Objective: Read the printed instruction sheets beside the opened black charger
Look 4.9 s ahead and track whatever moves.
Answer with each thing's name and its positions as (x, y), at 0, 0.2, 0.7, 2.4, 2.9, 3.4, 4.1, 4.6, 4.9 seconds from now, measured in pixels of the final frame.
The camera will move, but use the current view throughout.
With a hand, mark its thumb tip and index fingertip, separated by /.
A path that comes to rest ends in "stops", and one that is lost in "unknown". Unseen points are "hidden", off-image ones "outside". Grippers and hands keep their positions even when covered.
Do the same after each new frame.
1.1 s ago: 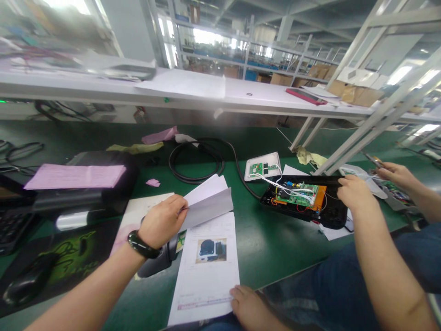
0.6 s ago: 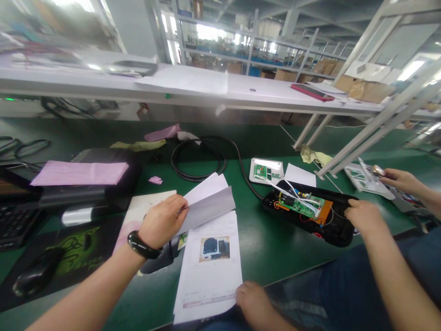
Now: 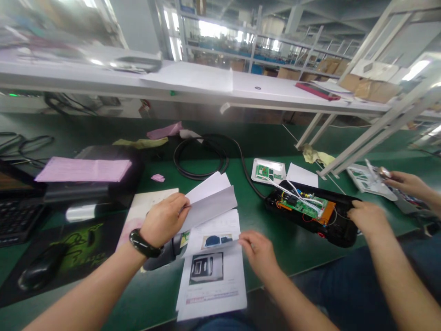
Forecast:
bunch of white paper sheets: (209, 200) (209, 199) (213, 207) (193, 197) stops
instruction sheet with one photo: (214, 239) (211, 223) (213, 219) hidden hidden hidden hidden hidden hidden
left hand: (189, 208)/(187, 208) (190, 207)/(188, 207) (195, 218)/(196, 216) (168, 187)/(175, 181) (216, 238)/(220, 225) (216, 245)/(220, 234) (218, 246)/(221, 232) stops
right hand: (240, 245)/(238, 247) (240, 220)/(237, 219) (234, 211)/(232, 215) (232, 288)/(232, 284) unknown

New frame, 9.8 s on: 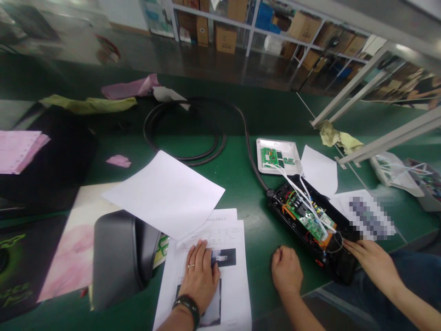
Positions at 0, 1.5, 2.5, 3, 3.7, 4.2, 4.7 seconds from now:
left hand: (214, 263)/(212, 250) (190, 281)/(207, 245) (188, 274)/(207, 244) unknown

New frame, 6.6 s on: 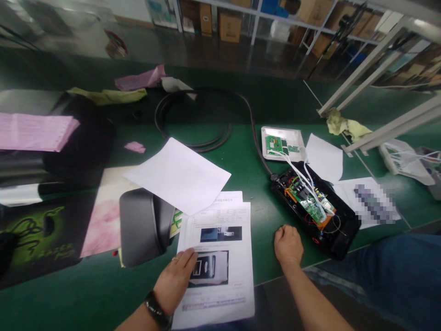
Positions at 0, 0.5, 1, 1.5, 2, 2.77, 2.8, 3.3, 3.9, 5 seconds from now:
left hand: (186, 266)/(198, 257) (206, 278)/(202, 259) (207, 276)/(205, 258) (208, 279)/(206, 259) stops

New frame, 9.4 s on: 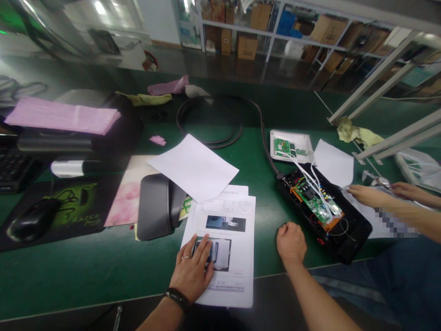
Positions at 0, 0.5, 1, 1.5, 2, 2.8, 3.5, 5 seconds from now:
instruction sheet with two photos: (221, 246) (221, 246) (221, 246) (221, 246) (221, 246) (221, 246) (221, 246) (232, 242)
left hand: (212, 261)/(212, 242) (212, 261)/(212, 242) (212, 261)/(212, 242) (211, 260)/(212, 242) (209, 263)/(211, 243) (210, 263)/(212, 244) (189, 258)/(207, 241) (201, 240)/(215, 226)
right hand: (285, 226)/(287, 228) (285, 226)/(287, 228) (285, 226)/(287, 228) (285, 226)/(287, 228) (285, 227)/(287, 228) (285, 226)/(287, 228) (286, 228)/(288, 229) (266, 286)/(264, 294)

